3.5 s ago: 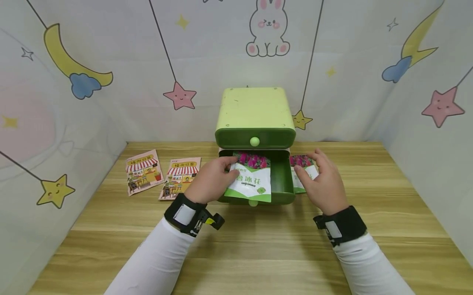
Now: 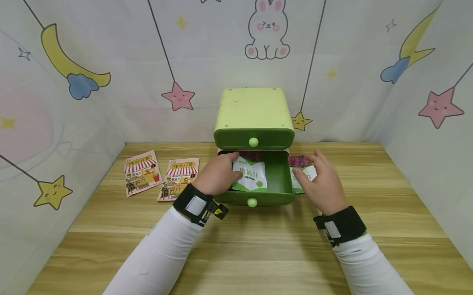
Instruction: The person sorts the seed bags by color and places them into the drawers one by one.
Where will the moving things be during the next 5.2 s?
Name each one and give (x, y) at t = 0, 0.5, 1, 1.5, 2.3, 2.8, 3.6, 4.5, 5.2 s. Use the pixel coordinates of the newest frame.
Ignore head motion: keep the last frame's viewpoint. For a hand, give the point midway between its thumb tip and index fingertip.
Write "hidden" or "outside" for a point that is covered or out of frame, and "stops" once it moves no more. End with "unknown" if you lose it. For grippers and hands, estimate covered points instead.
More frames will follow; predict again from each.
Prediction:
left hand: (237, 161) (238, 162) (238, 162) (238, 162) (227, 160) (218, 155) (206, 156) (202, 158) (202, 161)

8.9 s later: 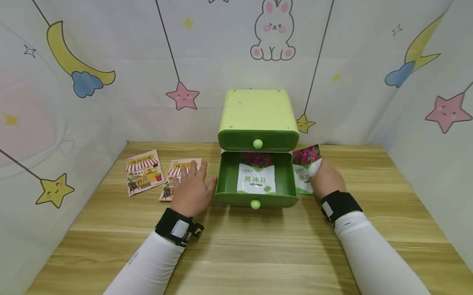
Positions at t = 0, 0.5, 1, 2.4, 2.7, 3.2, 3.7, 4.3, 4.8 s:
green and white flower seed bag: (307, 170) (318, 167) (326, 159) (327, 148) (318, 150) (303, 156) (292, 159) (284, 161) (279, 163)
left hand: (207, 169) (207, 167) (207, 166) (205, 157) (207, 156) (213, 158) (221, 159) (230, 157) (236, 156)
right hand: (310, 172) (323, 166) (334, 160) (336, 150) (327, 153) (311, 157) (301, 159) (293, 162) (287, 164)

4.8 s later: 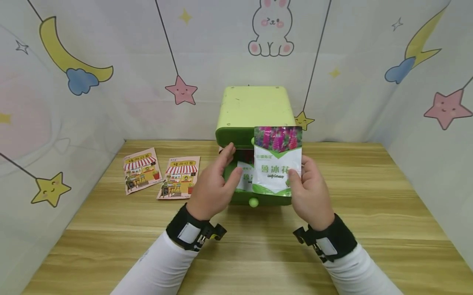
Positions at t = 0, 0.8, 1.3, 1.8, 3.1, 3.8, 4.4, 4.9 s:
green and white flower seed bag: (277, 161) (265, 167) (262, 169) (261, 170) (253, 168) (247, 167) (244, 168) (243, 170)
right hand: (285, 162) (273, 169) (270, 170) (268, 172) (279, 166) (289, 162) stops

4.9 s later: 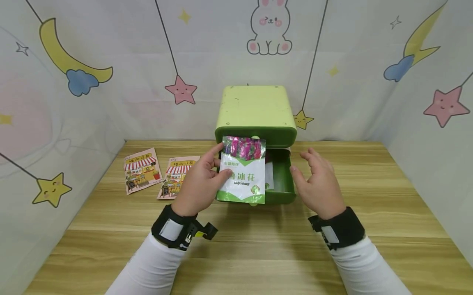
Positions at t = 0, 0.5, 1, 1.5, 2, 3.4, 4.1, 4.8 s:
left hand: (224, 156) (226, 162) (226, 165) (227, 165) (229, 165) (235, 162) (236, 158) (239, 156)

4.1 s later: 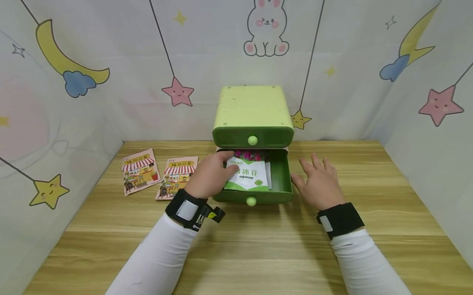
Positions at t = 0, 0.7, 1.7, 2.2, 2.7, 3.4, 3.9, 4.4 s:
left hand: (233, 158) (236, 156) (235, 158) (235, 156) (233, 156) (222, 146) (217, 139) (220, 132)

